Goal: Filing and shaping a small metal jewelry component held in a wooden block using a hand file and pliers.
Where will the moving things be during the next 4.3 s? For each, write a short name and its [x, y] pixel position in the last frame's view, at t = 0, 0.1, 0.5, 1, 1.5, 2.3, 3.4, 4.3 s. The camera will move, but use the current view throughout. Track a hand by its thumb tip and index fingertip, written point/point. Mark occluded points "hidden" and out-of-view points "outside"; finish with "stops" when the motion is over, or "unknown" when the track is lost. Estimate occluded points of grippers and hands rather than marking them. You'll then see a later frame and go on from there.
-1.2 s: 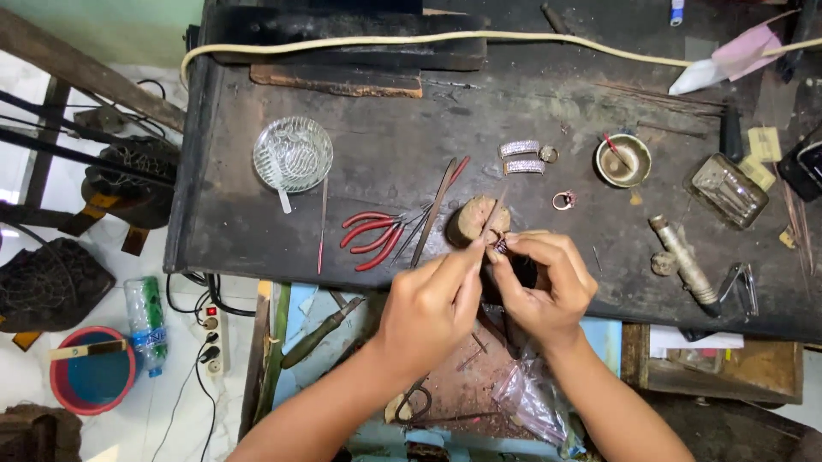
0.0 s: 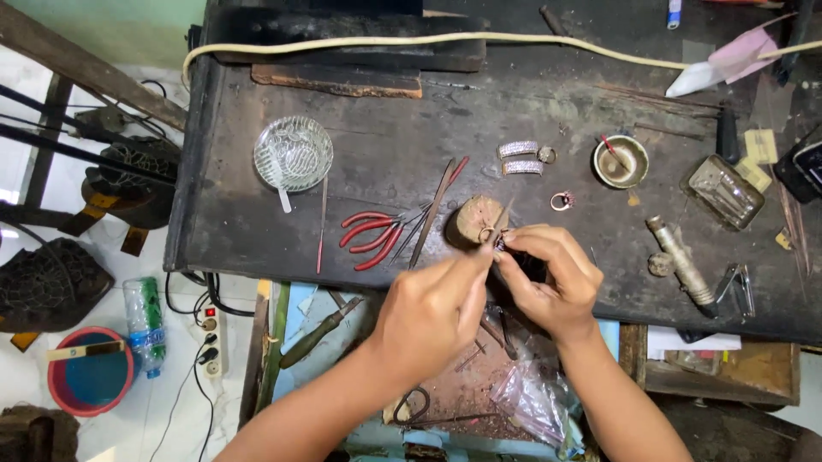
thin metal hand file: [500, 221] [500, 227] [501, 219] [501, 222] [408, 200] [404, 193] [408, 193] [465, 251]
copper ring with ornate setting: [495, 240] [493, 242] [495, 238] [496, 240] [536, 237] [543, 242] [537, 237] [502, 229]
left hand: [478, 276]/[490, 267] [475, 278]/[490, 270] [472, 270]/[483, 252] [469, 271]/[485, 246] [394, 256]/[393, 235] [392, 248]/[391, 229] [388, 247]/[391, 223] [434, 297]/[444, 271]
right hand: [498, 247]/[508, 243] [498, 250]/[507, 245] [501, 249]/[510, 242] [499, 251]/[510, 242] [522, 259]/[587, 252] [519, 256]/[606, 250] [534, 256]/[550, 243] [507, 240]/[519, 237]

